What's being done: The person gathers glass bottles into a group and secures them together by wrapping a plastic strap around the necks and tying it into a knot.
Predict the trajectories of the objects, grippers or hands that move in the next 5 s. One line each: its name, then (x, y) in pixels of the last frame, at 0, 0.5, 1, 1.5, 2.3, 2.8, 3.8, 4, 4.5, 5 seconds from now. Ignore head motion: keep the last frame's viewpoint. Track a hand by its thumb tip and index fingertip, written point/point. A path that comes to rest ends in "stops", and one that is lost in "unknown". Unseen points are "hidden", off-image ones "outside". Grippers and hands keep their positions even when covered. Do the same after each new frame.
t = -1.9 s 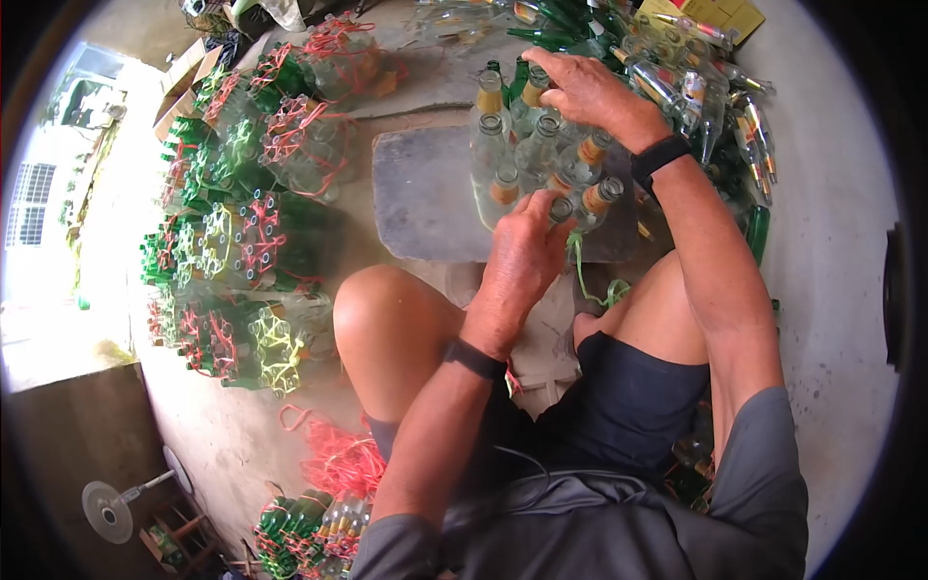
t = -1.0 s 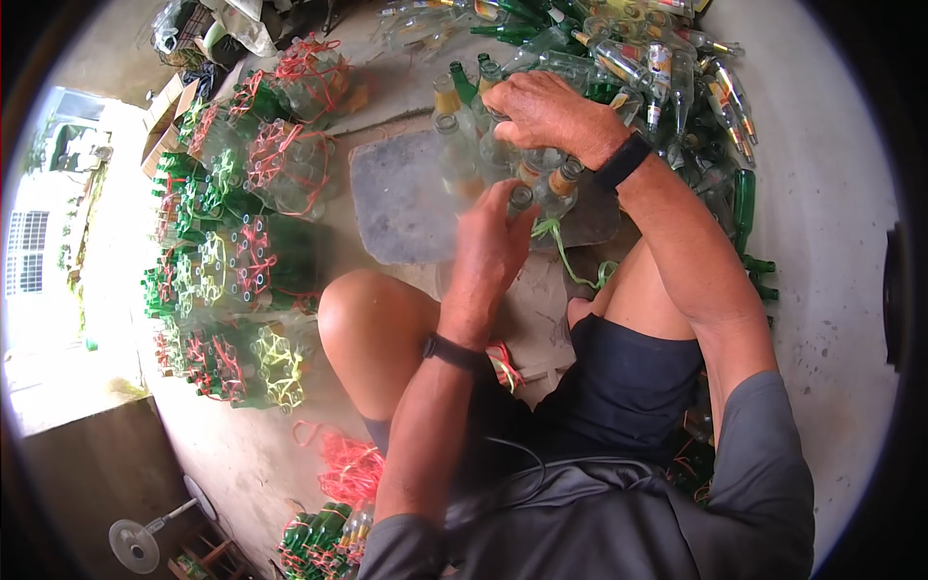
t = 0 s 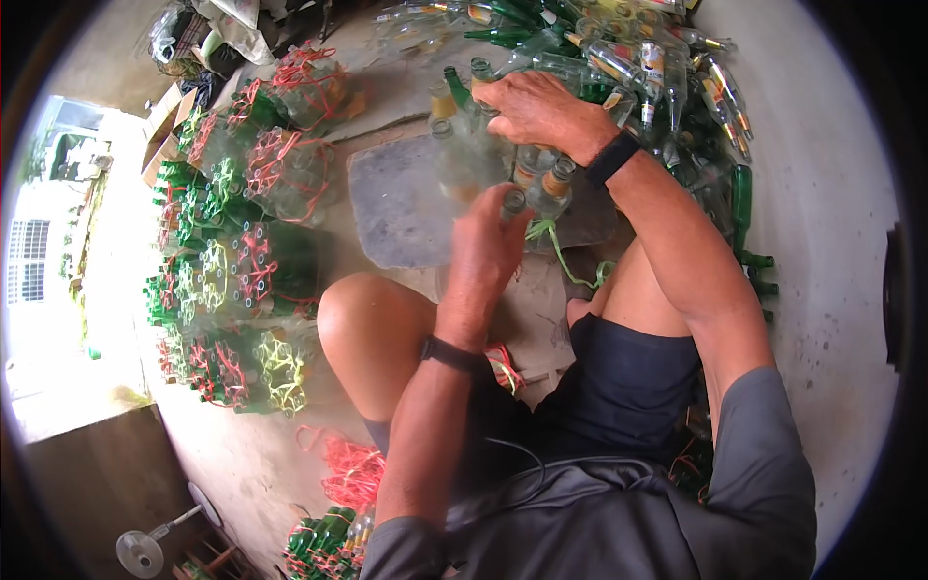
clear glass bottle: (489, 142) (561, 70) (701, 177) (701, 190) hidden hidden hidden hidden hidden hidden
clear glass bottle: hidden hidden hidden hidden (700, 207) (710, 93) (508, 137) (503, 142) (502, 143) (491, 167)
right hand: (499, 116)/(492, 93) (581, 50)/(578, 40) (714, 197)/(715, 187) (706, 212)/(718, 195) (727, 186)/(738, 193) (809, 88)/(805, 93) (521, 70)/(551, 64) (508, 83)/(544, 74) (495, 81)/(529, 67) (491, 139)/(510, 115)

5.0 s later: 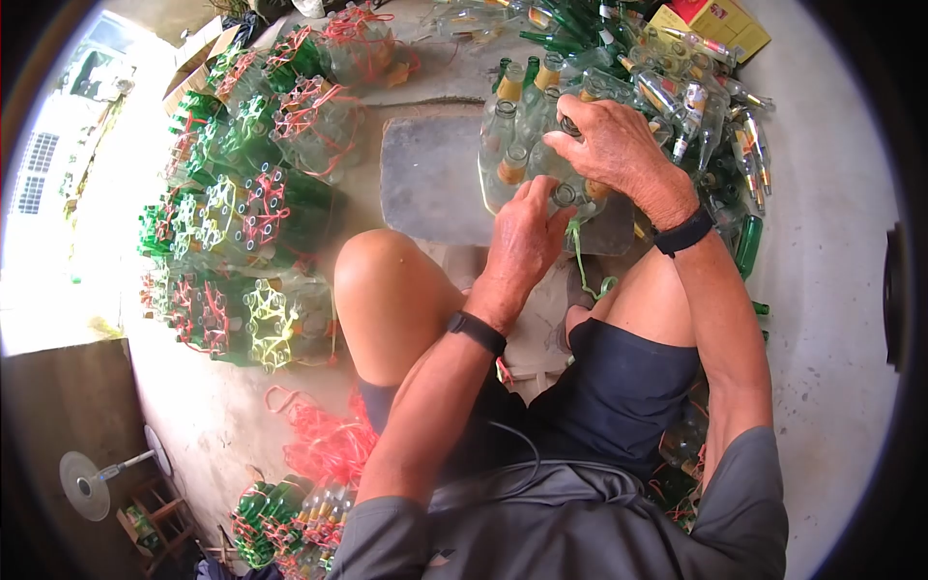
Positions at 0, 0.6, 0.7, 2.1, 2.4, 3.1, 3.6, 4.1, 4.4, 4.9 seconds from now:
light green plastic strap: (577, 245) (577, 245) (577, 245) (577, 245) (577, 245) (579, 232) (590, 225) (595, 223) (606, 203) (602, 175)
left hand: (568, 208)/(552, 185) (569, 204)/(554, 176) (569, 205)/(554, 177) (573, 202)/(554, 175) (572, 204)/(549, 178) (569, 203)/(552, 178) (570, 209)/(550, 181) (565, 215)/(556, 189) (611, 225)/(604, 186) (606, 182)/(597, 162)
right hand: (555, 131)/(576, 114) (554, 154)/(569, 135) (557, 154)/(568, 132) (651, 164)/(645, 166) (621, 231)/(610, 227) (636, 236)/(619, 240) (631, 205)/(642, 222) (635, 193)/(656, 205) (629, 172)/(654, 182) (608, 151)/(622, 155)

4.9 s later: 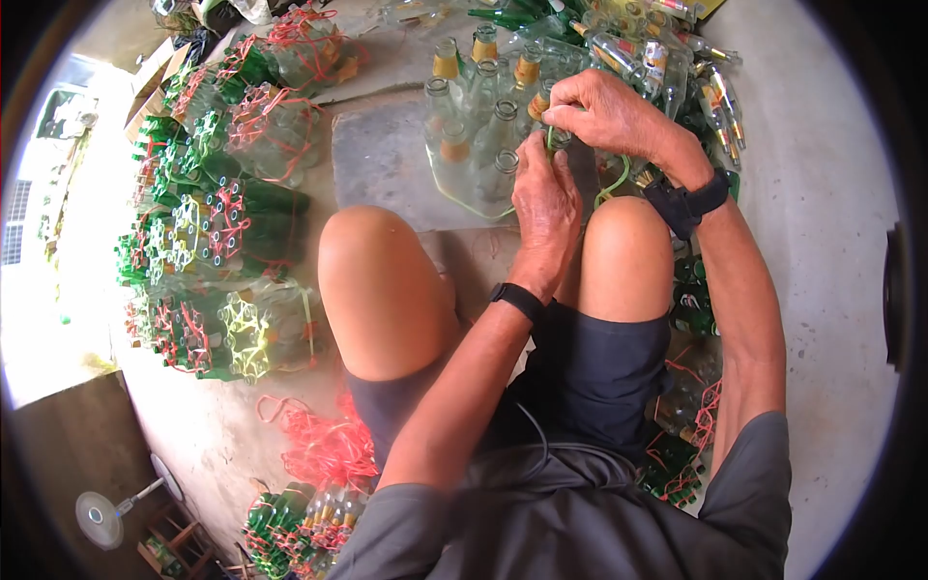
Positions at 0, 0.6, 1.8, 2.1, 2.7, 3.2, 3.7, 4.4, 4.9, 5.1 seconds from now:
light green plastic strap: (551, 141) (556, 127) (567, 158) (569, 163) (569, 164) (584, 173) (606, 147) (512, 121) (441, 117) (432, 118)
left hand: (556, 147)/(543, 128) (557, 151)/(541, 132) (559, 152)/(542, 130) (559, 159)/(542, 132) (569, 195)/(576, 164) (558, 178)/(552, 173) (535, 175)/(548, 175) (492, 180)/(516, 185) (450, 170)/(470, 169) (445, 166)/(464, 165)
right hand: (550, 113)/(568, 116) (566, 103)/(594, 109) (581, 163)/(592, 166) (582, 170)/(593, 171) (588, 182)/(606, 180) (633, 170)/(640, 168) (716, 120)/(730, 135) (573, 17)/(583, 32) (441, 16)/(447, 17) (425, 31)/(434, 26)

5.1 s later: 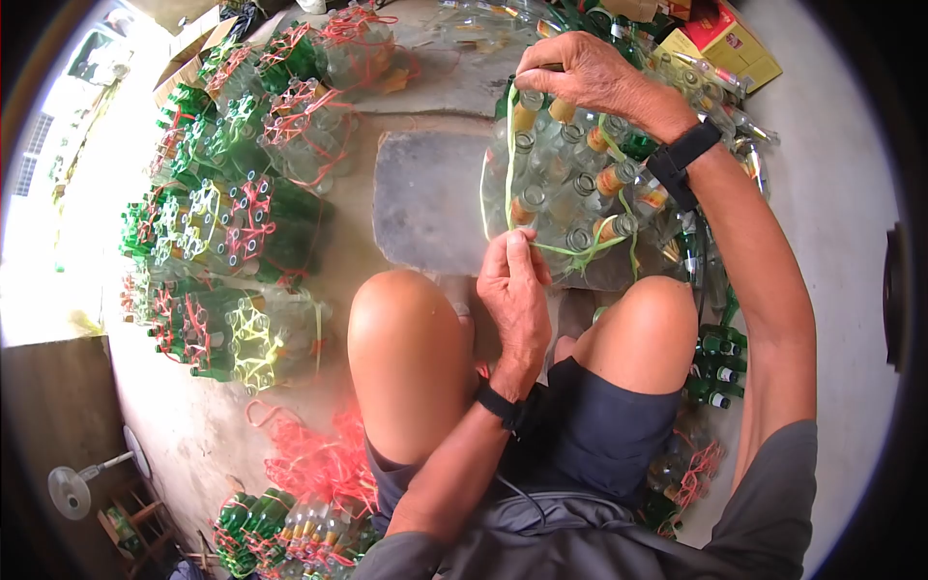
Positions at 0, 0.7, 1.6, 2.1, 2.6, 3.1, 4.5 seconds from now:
light green plastic strap: (510, 174) (507, 163) (509, 154) (508, 150) (507, 152) (504, 156) (542, 229)
left hand: (517, 230)/(534, 232) (514, 225)/(529, 227) (516, 223)/(531, 226) (515, 223)/(531, 227) (515, 219)/(532, 221) (516, 215)/(532, 220) (614, 267)/(603, 235)
right hand: (523, 79)/(530, 74) (546, 73)/(575, 69) (582, 80)/(606, 95) (592, 79)/(611, 92) (584, 94)/(591, 101) (578, 94)/(583, 98) (660, 180)/(668, 184)

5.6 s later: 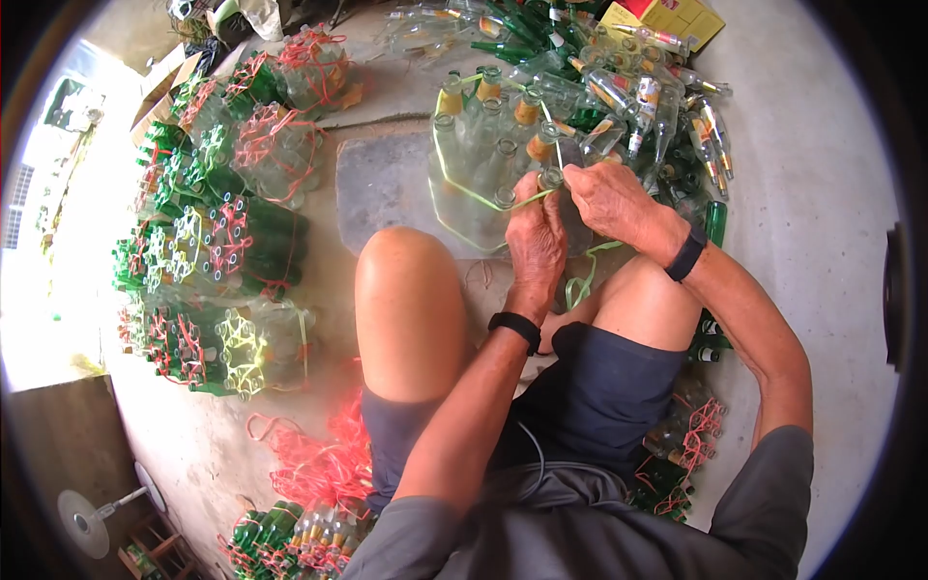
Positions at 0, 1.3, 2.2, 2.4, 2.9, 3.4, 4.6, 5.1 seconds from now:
right hand: (576, 183)/(581, 183) (575, 210)/(578, 207) (559, 198)/(561, 196) (542, 192)/(545, 189) (529, 179)/(540, 164) (533, 162)/(547, 148) (574, 179)/(580, 178) (572, 212)/(579, 210)

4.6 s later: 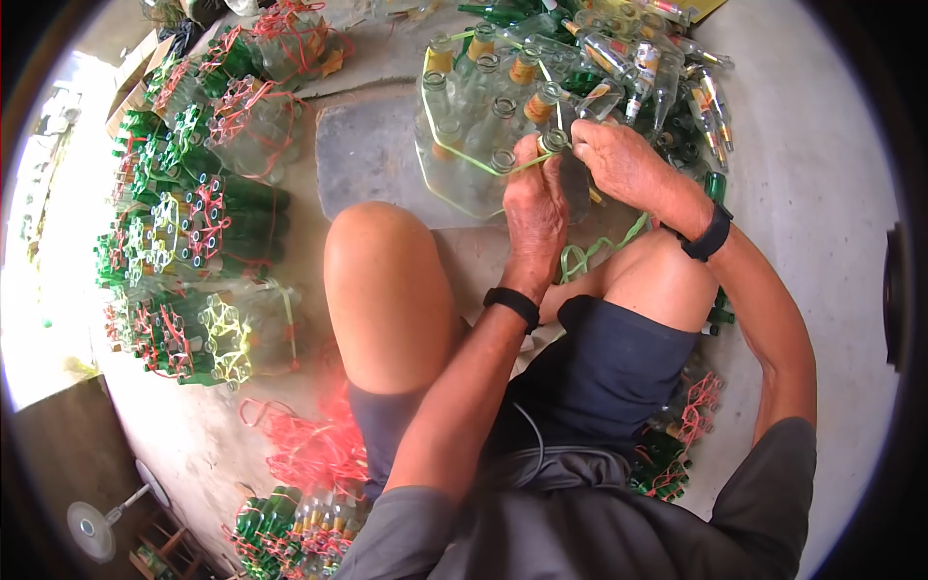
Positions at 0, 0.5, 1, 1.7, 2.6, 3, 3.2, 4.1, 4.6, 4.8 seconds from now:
left hand: (554, 148)/(553, 140) (548, 161)/(534, 136) (546, 187)/(548, 194) (532, 175)/(530, 180) (516, 170)/(517, 197) (515, 173)/(529, 196) (517, 170)/(538, 190) (530, 163)/(551, 176) stops
right hand: (576, 143)/(583, 142) (574, 178)/(582, 177) (565, 219)/(568, 214) (581, 164)/(572, 157) (536, 146)/(527, 147) (529, 140)/(522, 138) (524, 137)/(522, 130) (541, 107)/(523, 87) (532, 101)/(507, 89) (527, 103)/(504, 89)

